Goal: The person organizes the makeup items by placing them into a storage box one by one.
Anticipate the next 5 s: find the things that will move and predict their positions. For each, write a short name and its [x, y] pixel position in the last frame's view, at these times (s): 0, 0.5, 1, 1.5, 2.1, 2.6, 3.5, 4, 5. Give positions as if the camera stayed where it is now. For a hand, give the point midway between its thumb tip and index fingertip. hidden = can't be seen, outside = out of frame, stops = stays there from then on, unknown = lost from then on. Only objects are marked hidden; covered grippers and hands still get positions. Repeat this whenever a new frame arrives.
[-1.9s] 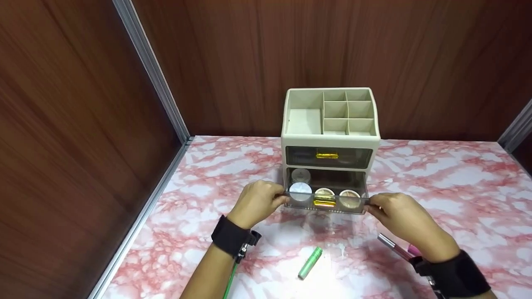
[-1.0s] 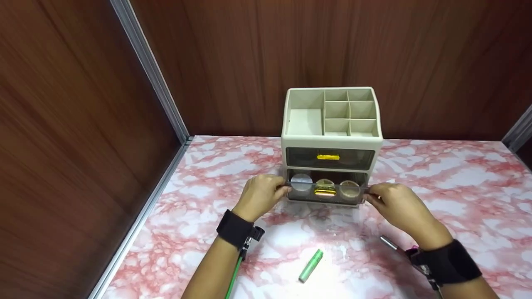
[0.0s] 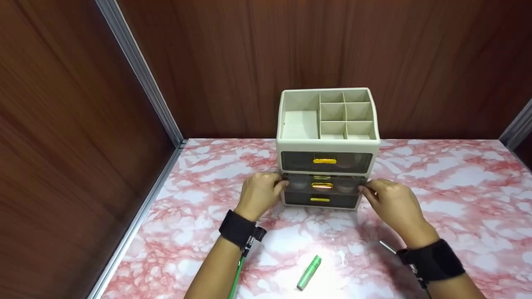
clear drawer with gold handle: [320, 199] [320, 199] [320, 199] [320, 199] [320, 199] [319, 200] [321, 202] [321, 209] [320, 223]
left hand: [288, 182] [288, 180] [286, 181] [284, 172] [282, 159] stops
right hand: [367, 186] [368, 185] [368, 185] [365, 187] [339, 200] [332, 203] [328, 205] [328, 215] [329, 238]

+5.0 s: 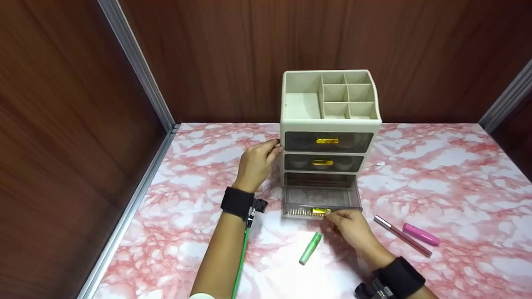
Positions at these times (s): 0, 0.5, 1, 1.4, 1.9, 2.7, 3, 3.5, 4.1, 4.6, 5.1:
red lip pencil with silver cap: [402, 236] [402, 236] [402, 236] [402, 236] [402, 236] [400, 233] [396, 234] [391, 243] [392, 219] [361, 199] [331, 192]
right hand: [330, 215] [332, 222] [337, 224] [348, 226] [372, 225] [398, 231] [399, 233] [396, 245] [397, 220] [368, 199] [339, 193]

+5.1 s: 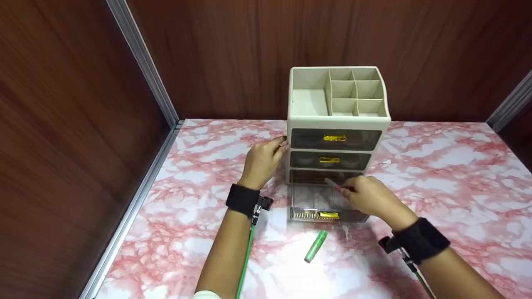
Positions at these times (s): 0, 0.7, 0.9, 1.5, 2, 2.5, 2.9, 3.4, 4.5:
red lip pencil with silver cap: [342, 189] [329, 191] [324, 192] [312, 194] [304, 193] [297, 193] stops
right hand: [346, 191] [329, 186] [322, 183] [311, 182] [303, 187] [299, 188] [299, 188] [299, 191] [305, 198]

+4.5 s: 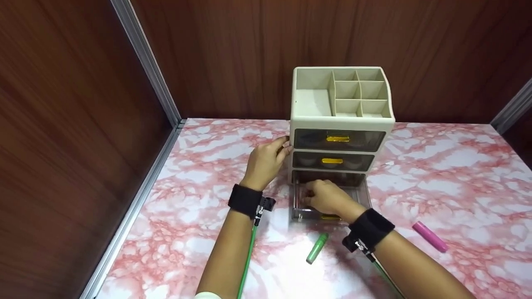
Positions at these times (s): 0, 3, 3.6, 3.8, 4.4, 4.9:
green lip balm tube: [317, 248] [315, 245] [317, 229] [323, 218] [318, 192] [316, 195]
right hand: [308, 198] [313, 240] [314, 224] [320, 216] [317, 187] [316, 183]

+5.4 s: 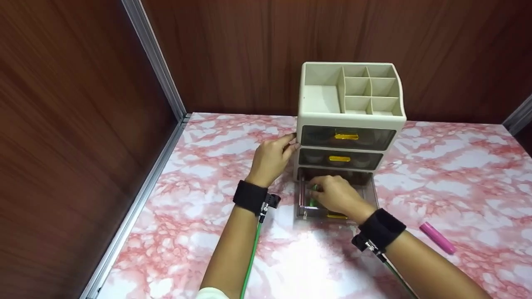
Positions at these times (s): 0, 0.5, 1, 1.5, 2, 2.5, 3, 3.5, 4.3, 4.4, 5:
right hand: [312, 188] [313, 187] [311, 188] [310, 187] [309, 188] [311, 189] [322, 189] [351, 190] [413, 192] [419, 195] [442, 225]

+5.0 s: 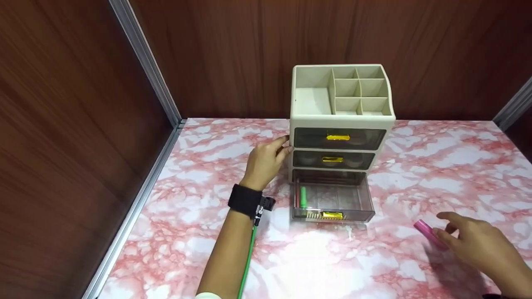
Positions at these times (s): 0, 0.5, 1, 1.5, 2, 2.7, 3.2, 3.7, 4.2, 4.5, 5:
pink lip balm tube: [431, 234] [431, 235] [432, 234] [431, 234] [429, 230] [430, 235] [430, 235] [426, 229] [406, 210] [389, 202] [358, 189]
right hand: [435, 221] [440, 231] [440, 240] [442, 245] [440, 231] [441, 224] [437, 216] [431, 209] [412, 192] [395, 184] [363, 173]

